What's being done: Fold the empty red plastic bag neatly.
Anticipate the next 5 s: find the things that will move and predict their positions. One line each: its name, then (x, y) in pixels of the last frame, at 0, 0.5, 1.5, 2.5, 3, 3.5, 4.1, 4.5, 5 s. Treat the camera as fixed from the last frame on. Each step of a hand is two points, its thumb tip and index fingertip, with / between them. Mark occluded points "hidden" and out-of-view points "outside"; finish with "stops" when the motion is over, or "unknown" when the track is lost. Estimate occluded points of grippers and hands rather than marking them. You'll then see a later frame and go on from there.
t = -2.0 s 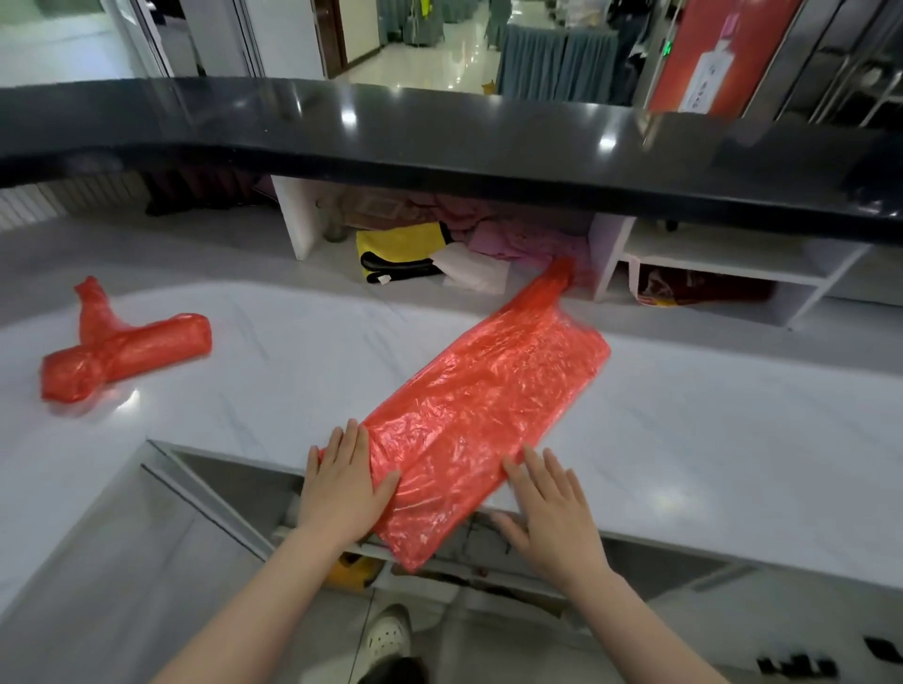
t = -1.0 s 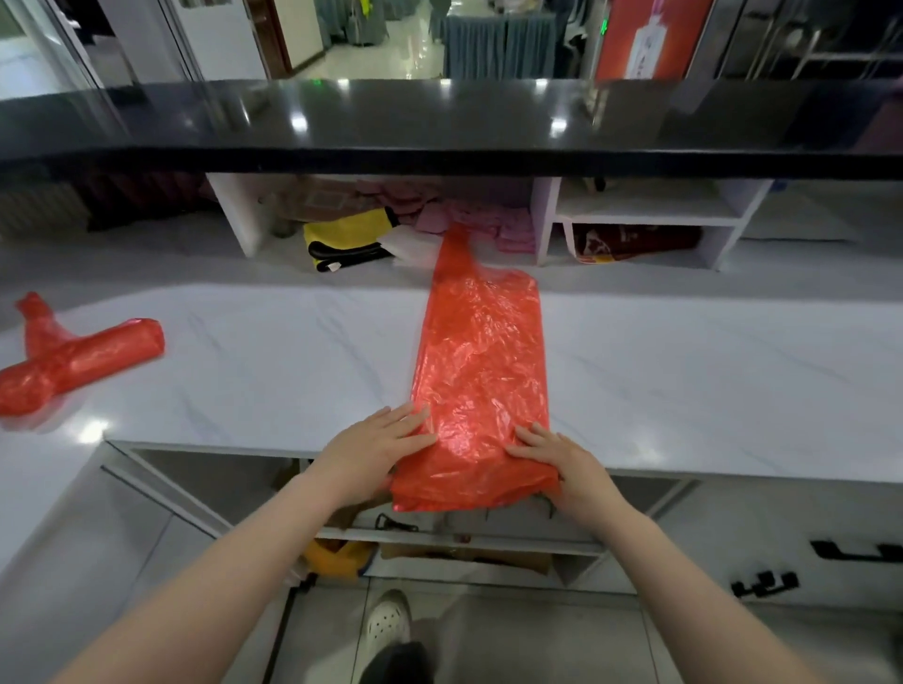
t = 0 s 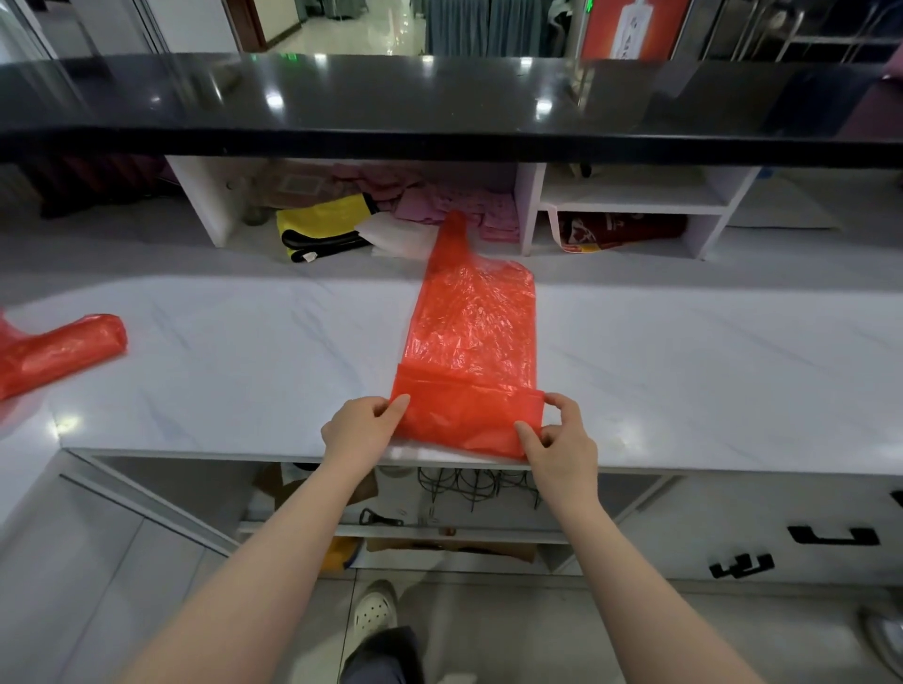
left hand: (403, 392)/(398, 422) (408, 416)/(385, 403) (412, 432)/(440, 391) (407, 404)/(411, 398) (407, 410)/(398, 413) (408, 415)/(412, 368) (411, 426)/(454, 381) (437, 482)/(447, 398) (418, 404)/(417, 396)
right hand: (519, 421)/(542, 395) (523, 406)/(532, 384) (500, 439)/(497, 392) (536, 401)/(531, 415) (531, 396)/(528, 408) (530, 405)/(535, 398) (521, 416)/(500, 383) (512, 478)/(504, 409) (540, 415)/(552, 393)

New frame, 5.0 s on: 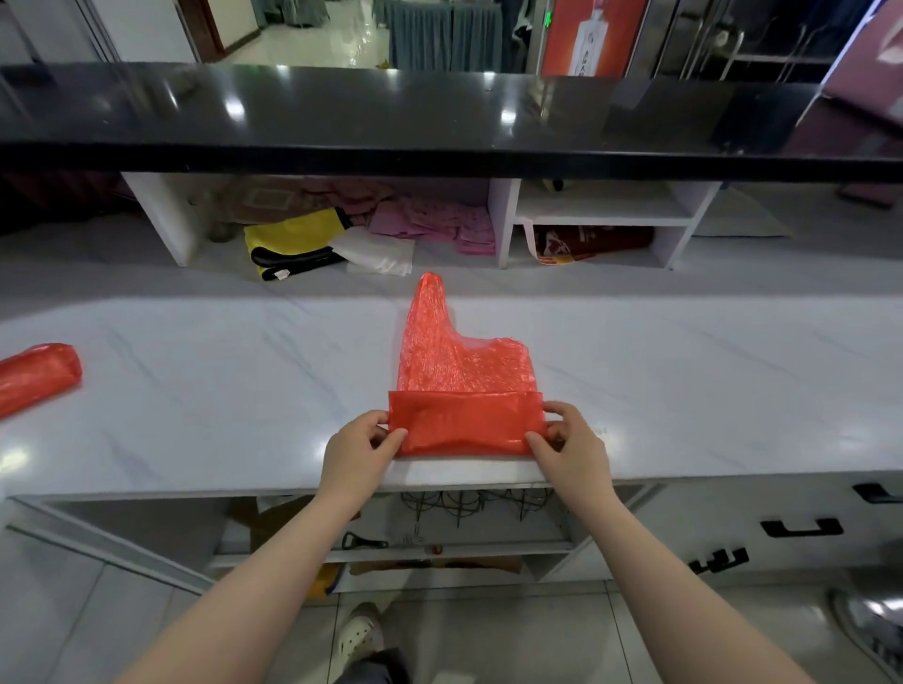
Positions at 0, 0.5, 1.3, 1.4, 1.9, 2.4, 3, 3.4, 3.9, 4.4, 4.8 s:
red plastic bag: (463, 392) (470, 398) (475, 396) (475, 398) (474, 407) (464, 410) (467, 414) (475, 417) (471, 418) (471, 431) (470, 452)
left hand: (403, 426)/(401, 417) (412, 428)/(393, 397) (457, 443)/(467, 401) (458, 448)/(468, 405) (459, 474)/(464, 413) (410, 452)/(427, 428) (413, 418)/(395, 391) (415, 418)/(423, 374) (471, 458)/(468, 404) (467, 477)/(467, 407) (415, 485)/(431, 436)
right hand: (527, 431)/(537, 409) (526, 437)/(527, 406) (524, 447)/(523, 413) (522, 452)/(515, 405) (527, 491)/(518, 425) (546, 443)/(534, 439) (539, 426)/(549, 413) (540, 420)/(548, 411) (480, 453)/(481, 401) (491, 488)/(501, 411) (546, 479)/(521, 444)

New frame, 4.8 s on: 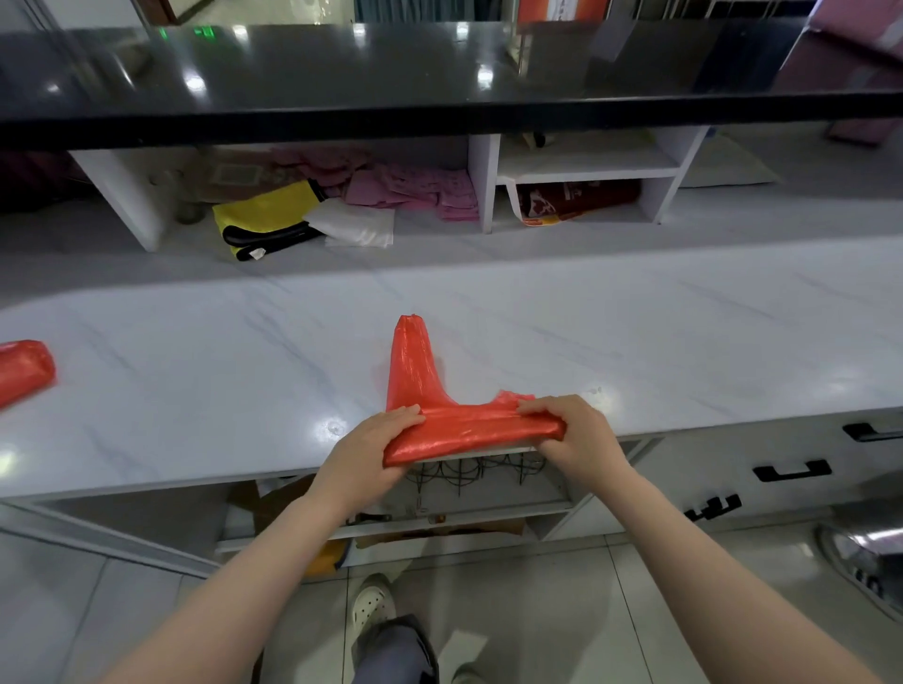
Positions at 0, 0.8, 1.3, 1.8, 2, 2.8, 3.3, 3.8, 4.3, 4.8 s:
red plastic bag: (466, 420) (463, 381) (471, 391) (472, 413) (475, 427) (458, 373) (451, 374) (459, 384) (427, 434) (251, 439)
left hand: (412, 457)/(424, 408) (408, 385)/(380, 349) (454, 406)/(451, 363) (452, 455)/(445, 380) (423, 467)/(443, 398) (405, 371)/(389, 363) (418, 381)/(419, 336) (449, 417)/(420, 359) (396, 464)/(395, 407) (206, 472)/(208, 420)
right hand: (543, 442)/(516, 410) (518, 377)/(545, 365) (519, 392)/(510, 364) (521, 467)/(511, 394) (539, 438)/(521, 414) (489, 366)/(517, 327) (448, 385)/(446, 347) (454, 394)/(448, 355) (421, 458)/(418, 402) (241, 476)/(227, 417)

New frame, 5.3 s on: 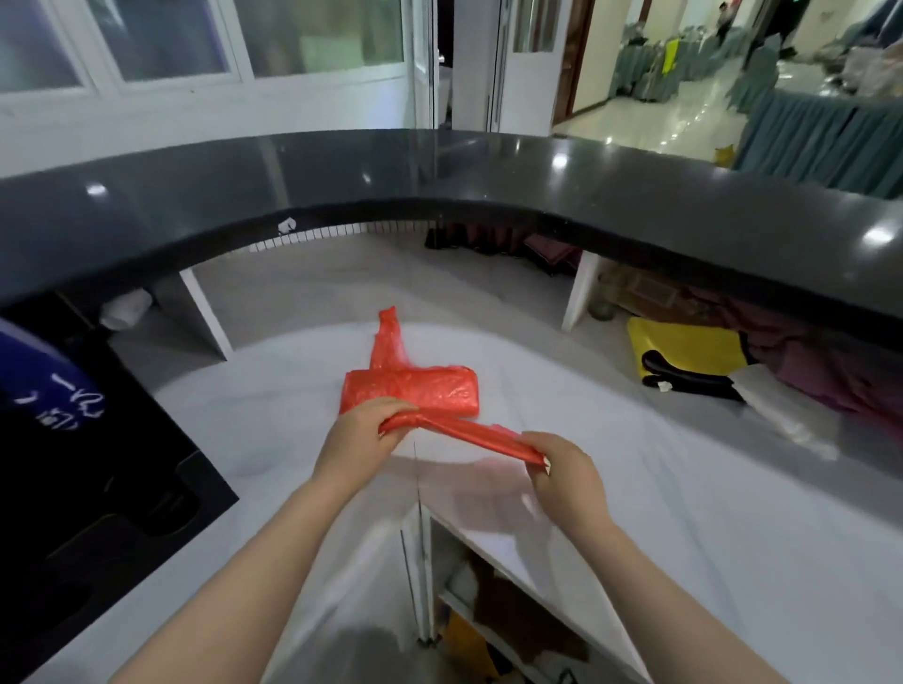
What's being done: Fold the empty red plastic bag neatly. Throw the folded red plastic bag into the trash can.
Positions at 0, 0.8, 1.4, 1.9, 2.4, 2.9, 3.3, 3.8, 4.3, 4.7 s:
red plastic bag: (463, 432) (426, 430) (426, 436) (407, 463) (406, 469) (412, 460) (409, 467) (399, 422) (341, 389) (213, 484)
red plastic bag, loosely rolled: (409, 388) (397, 381) (401, 378) (417, 385) (445, 392) (404, 384) (407, 431) (392, 387) (330, 353) (240, 487)
left hand: (409, 430)/(416, 409) (380, 455)/(381, 415) (384, 464)/(380, 418) (342, 491)/(355, 449) (338, 502)/(355, 455) (358, 488)/(367, 442) (352, 486)/(337, 423) (355, 441)/(359, 423) (289, 374)/(271, 371) (173, 512)/(108, 490)
right hand: (535, 463)/(512, 440) (391, 363)/(412, 350) (406, 398)/(359, 377) (389, 429)/(377, 371) (429, 415)/(409, 392) (397, 388)/(371, 377) (405, 461)/(375, 451) (383, 385)/(377, 368) (354, 383)/(332, 366) (221, 468)/(198, 470)

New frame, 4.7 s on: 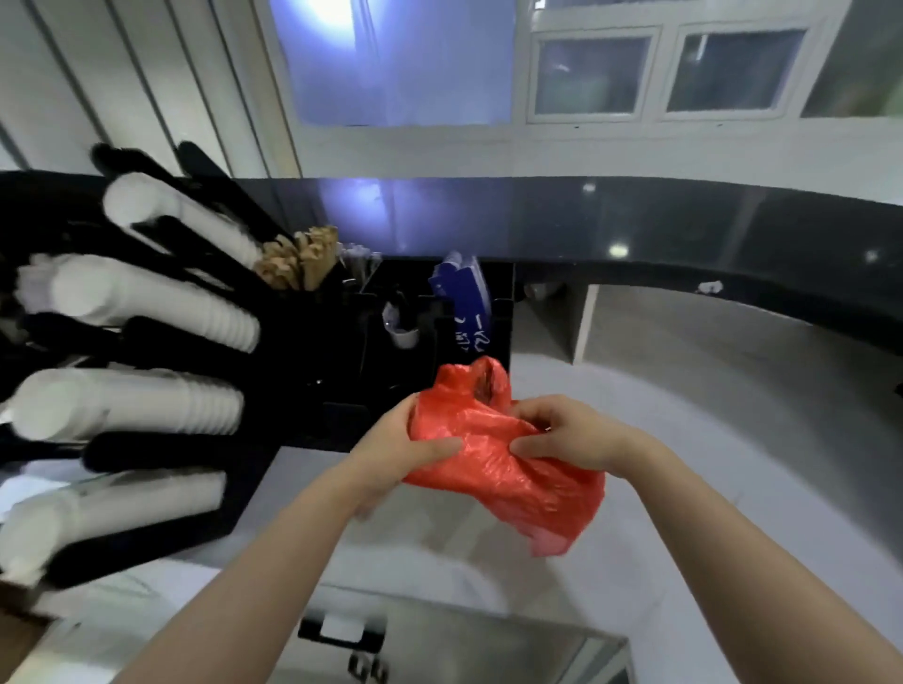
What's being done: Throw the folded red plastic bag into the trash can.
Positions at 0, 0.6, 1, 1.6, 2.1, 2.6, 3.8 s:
red plastic bag: (497, 454) outside hidden hidden hidden hidden hidden
red plastic bag, loosely rolled: (508, 472) outside hidden hidden hidden hidden hidden
left hand: (466, 450)/(453, 403) outside unknown
right hand: (509, 445)/(498, 433) outside unknown

